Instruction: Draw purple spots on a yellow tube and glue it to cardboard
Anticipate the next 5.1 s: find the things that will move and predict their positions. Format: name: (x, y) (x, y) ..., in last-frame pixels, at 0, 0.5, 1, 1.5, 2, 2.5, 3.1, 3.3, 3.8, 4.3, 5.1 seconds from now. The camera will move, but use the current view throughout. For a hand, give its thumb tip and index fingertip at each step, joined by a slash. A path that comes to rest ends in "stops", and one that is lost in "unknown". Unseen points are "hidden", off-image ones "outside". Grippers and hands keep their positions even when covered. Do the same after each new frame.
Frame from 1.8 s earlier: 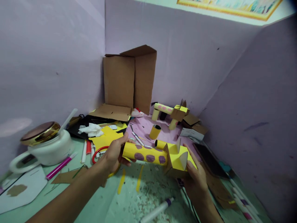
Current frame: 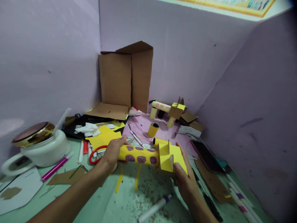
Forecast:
purple-spotted yellow tube with cardboard animal head: (154, 157) (160, 155) (157, 161) (158, 162) (158, 152) (159, 150) (160, 150) (160, 150) (160, 151) (174, 139) (150, 148)
left hand: (131, 135)/(130, 145) (125, 132)/(131, 134) (123, 132)/(129, 132) (121, 131)/(129, 131) (128, 136)/(131, 133) (128, 136)/(131, 133) (128, 136)/(133, 134) (128, 136)/(133, 134) (129, 137)/(133, 134) (141, 148)/(137, 131) (164, 179)/(153, 148)

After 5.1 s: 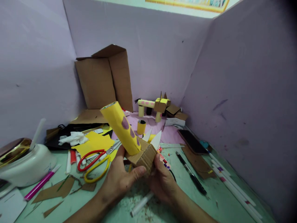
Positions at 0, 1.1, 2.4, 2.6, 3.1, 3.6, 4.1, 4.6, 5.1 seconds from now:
purple-spotted yellow tube with cardboard animal head: (133, 143) (115, 132) (108, 121) (103, 123) (101, 125) (98, 126) (97, 126) (97, 126) (100, 126)
short yellow tube with pink spot: (148, 137) (148, 137) (148, 137) (148, 137) (148, 137) (147, 138) (134, 170) (139, 167) (139, 167)
colorful patterned hot glue gun: (163, 159) (163, 159) (163, 159) (163, 159) (163, 159) (163, 159) (163, 159) (163, 159) (151, 152)
left hand: (146, 168)/(136, 143) (102, 131)/(113, 125) (105, 125)/(109, 123) (102, 127)/(104, 123) (104, 127)/(103, 125) (101, 127)/(100, 124) (99, 127)/(100, 123) (102, 127)/(100, 126) (104, 127)/(103, 125)
right hand: (157, 152)/(138, 151) (160, 155)/(152, 143) (157, 131)/(160, 125) (166, 141)/(167, 142) (166, 143)/(167, 146) (150, 141)/(147, 135) (141, 174)/(134, 169) (160, 161)/(169, 165) (156, 157)/(161, 162)

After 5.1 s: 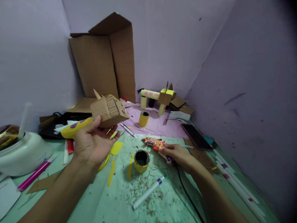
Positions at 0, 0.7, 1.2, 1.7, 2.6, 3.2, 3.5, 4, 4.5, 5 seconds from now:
purple-spotted yellow tube with cardboard animal head: (99, 115) (104, 115) (107, 112) (110, 110) (108, 114) (108, 114) (110, 115) (112, 115) (109, 115) (88, 107)
colorful patterned hot glue gun: (157, 147) (179, 136) (180, 138) (161, 139) (173, 139) (180, 143) (166, 140) (159, 144) (159, 168) (159, 168)
white marker with purple band: (148, 193) (148, 193) (148, 193) (148, 193) (148, 193) (148, 193) (148, 193) (148, 193) (148, 193) (144, 199)
right hand: (159, 151)/(164, 156) (170, 148)/(177, 155) (168, 149)/(168, 145) (156, 146)/(160, 146) (169, 151)/(173, 152) (176, 157)/(182, 162) (164, 146)/(164, 149) (161, 152)/(169, 160) (168, 163)/(167, 166) (154, 197)/(148, 200)

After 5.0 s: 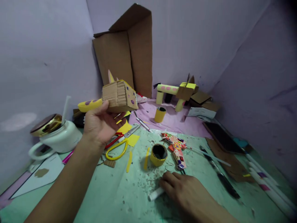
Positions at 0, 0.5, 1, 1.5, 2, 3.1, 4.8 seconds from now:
purple-spotted yellow tube with cardboard animal head: (110, 100) (103, 100) (101, 100) (100, 101) (115, 108) (121, 110) hidden
white marker with purple band: (160, 191) (134, 140) (119, 145) (121, 145) (129, 156) (163, 172) (281, 195)
left hand: (109, 102)/(114, 101) (107, 102)/(109, 103) (106, 102)/(107, 104) (107, 102)/(108, 102) (124, 104)/(129, 108) (130, 109)/(129, 117) unknown
right hand: (170, 191)/(163, 192) (141, 135)/(138, 141) (122, 141)/(115, 144) (125, 140)/(123, 143) (121, 139)/(116, 139) (151, 172)/(150, 170) outside/(255, 173)

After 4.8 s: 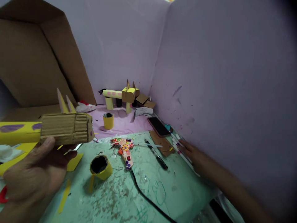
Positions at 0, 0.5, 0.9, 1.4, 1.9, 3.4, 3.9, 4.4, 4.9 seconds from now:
purple-spotted yellow tube with cardboard animal head: hidden (35, 131) (32, 132) (36, 132) (48, 128) hidden (84, 130) stops
short yellow tube with pink spot: (101, 168) (101, 168) (101, 168) (101, 168) (101, 168) (101, 168) (101, 168) (106, 165) (103, 161)
colorful patterned hot glue gun: (124, 149) (124, 149) (123, 147) (124, 136) (132, 133) (132, 136) (141, 133) (143, 143) (147, 142)
right hand: (196, 159)/(176, 147) (136, 157)/(135, 163) (121, 155)/(130, 159) (120, 146)/(126, 146) (129, 142)/(132, 148) (126, 144)/(132, 148) (134, 144)/(141, 151) (139, 157)/(140, 160) (144, 153)/(141, 151)

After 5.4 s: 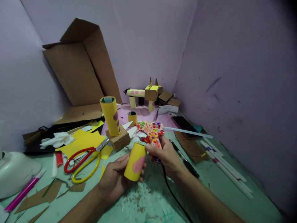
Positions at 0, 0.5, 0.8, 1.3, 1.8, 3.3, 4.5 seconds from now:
short yellow tube with pink spot: (135, 162) (141, 153) (135, 152) (132, 163) (132, 157) (129, 158) (129, 157)
colorful patterned hot glue gun: (151, 132) (161, 135) (154, 139) (157, 138) (151, 142) (166, 152) (161, 162)
left hand: (134, 155)/(141, 154) (139, 168)/(136, 143) (138, 161)/(131, 143) (138, 170)/(138, 162) (140, 163)/(140, 154) (135, 164)/(137, 156) (127, 160)/(133, 150)
right hand: (145, 144)/(148, 137) (149, 145)/(155, 141) (143, 150)/(150, 150) (144, 154)/(146, 146) (139, 158)/(144, 158) (162, 165)/(159, 162) (159, 176)/(154, 166)

